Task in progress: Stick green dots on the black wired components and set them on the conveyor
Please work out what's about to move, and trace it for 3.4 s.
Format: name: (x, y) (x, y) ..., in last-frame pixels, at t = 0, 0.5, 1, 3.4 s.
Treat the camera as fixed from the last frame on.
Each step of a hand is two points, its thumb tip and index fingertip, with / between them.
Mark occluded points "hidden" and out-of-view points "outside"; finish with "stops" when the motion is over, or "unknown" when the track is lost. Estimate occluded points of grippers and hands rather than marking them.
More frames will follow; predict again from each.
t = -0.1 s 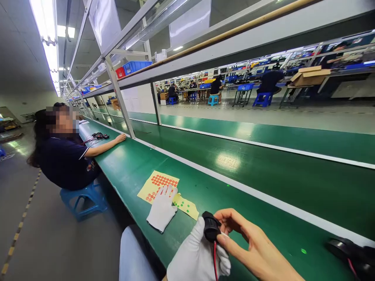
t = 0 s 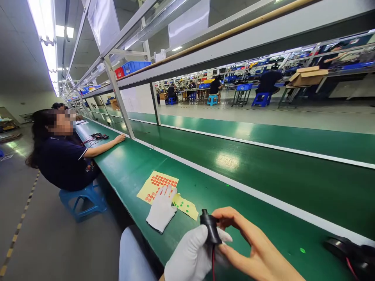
black wired component: (210, 229) (216, 244) (213, 229) (138, 139)
left hand: (205, 224)/(225, 236) (221, 260)/(217, 243) (207, 228)/(213, 233) (173, 202)/(178, 190)
right hand: (222, 238)/(213, 221) (229, 248)/(216, 238) (217, 242)/(211, 212) (369, 265)/(354, 255)

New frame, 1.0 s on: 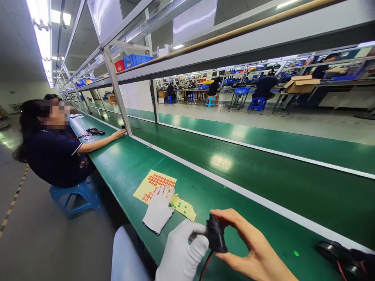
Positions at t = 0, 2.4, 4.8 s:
black wired component: (216, 234) (132, 134) (132, 134)
left hand: (208, 233)/(212, 236) (169, 202)/(174, 189) (183, 202)/(179, 193)
right hand: (217, 246)/(211, 215) (363, 270)/(348, 260) unknown

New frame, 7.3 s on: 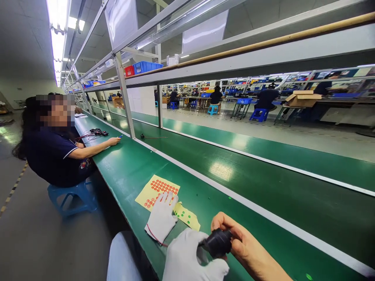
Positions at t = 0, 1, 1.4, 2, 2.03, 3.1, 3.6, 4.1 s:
black wired component: (217, 243) (223, 245) (216, 243) (146, 207) (145, 205) (153, 204) (155, 205) (152, 203)
left hand: (219, 252)/(211, 246) (220, 254)/(211, 249) (211, 254)/(207, 250) (168, 202)/(163, 195) (164, 201)/(159, 195) (175, 200)/(175, 196) (178, 211)/(174, 200) (168, 207)/(164, 200)
right hand: (235, 240)/(214, 237) (216, 246)/(206, 233) (220, 249)/(203, 229) (164, 183)/(165, 185) (162, 182)/(163, 183) (159, 182)/(160, 182) (155, 183)/(155, 182) (156, 182)/(157, 185)

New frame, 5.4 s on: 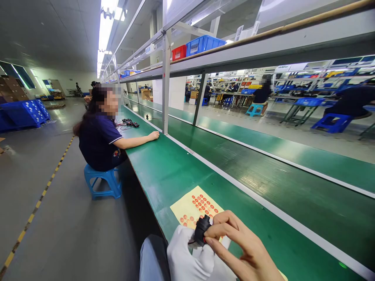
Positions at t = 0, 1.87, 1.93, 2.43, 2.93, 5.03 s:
black wired component: (202, 230) (182, 162) stops
right hand: (208, 235)/(207, 243) (318, 215)/(317, 219) outside unknown

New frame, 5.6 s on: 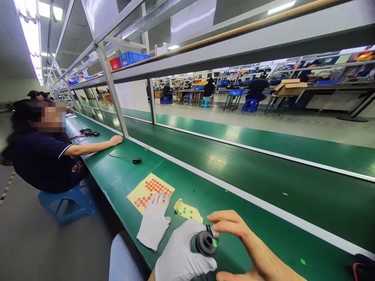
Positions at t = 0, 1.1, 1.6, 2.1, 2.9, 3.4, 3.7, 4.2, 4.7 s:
black wired component: (206, 243) (205, 229) (231, 140) (212, 155) stops
black wired component: hidden hidden hidden hidden (359, 250) (213, 237) (210, 241) (215, 240) (252, 204)
left hand: (224, 271)/(216, 240) (192, 221)/(223, 246) (181, 222)/(190, 223) unknown
right hand: (218, 263)/(213, 234) (220, 240)/(204, 234) (228, 151)/(230, 148) (243, 173)/(242, 169) (341, 236)/(353, 239) (227, 253)/(215, 229) (219, 252)/(214, 237) (235, 251)/(221, 243) (248, 207)/(250, 203)

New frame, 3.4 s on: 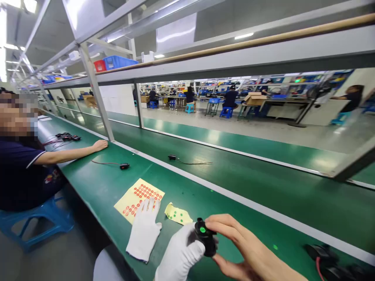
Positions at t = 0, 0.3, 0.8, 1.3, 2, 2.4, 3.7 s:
black wired component: (204, 237) (201, 241) (206, 240) (234, 201) (218, 235) (212, 241) (204, 229)
left hand: (207, 240)/(212, 230) (204, 251)/(201, 234) (206, 248)/(206, 231) (183, 204)/(192, 202) (202, 226)/(234, 258) (226, 251)/(220, 236) (191, 219)/(217, 255)
right hand: (217, 251)/(206, 229) (210, 251)/(205, 237) (225, 247)/(212, 242) (232, 204)/(233, 200) (219, 237)/(220, 229) (227, 263)/(217, 226) (214, 231)/(200, 231)

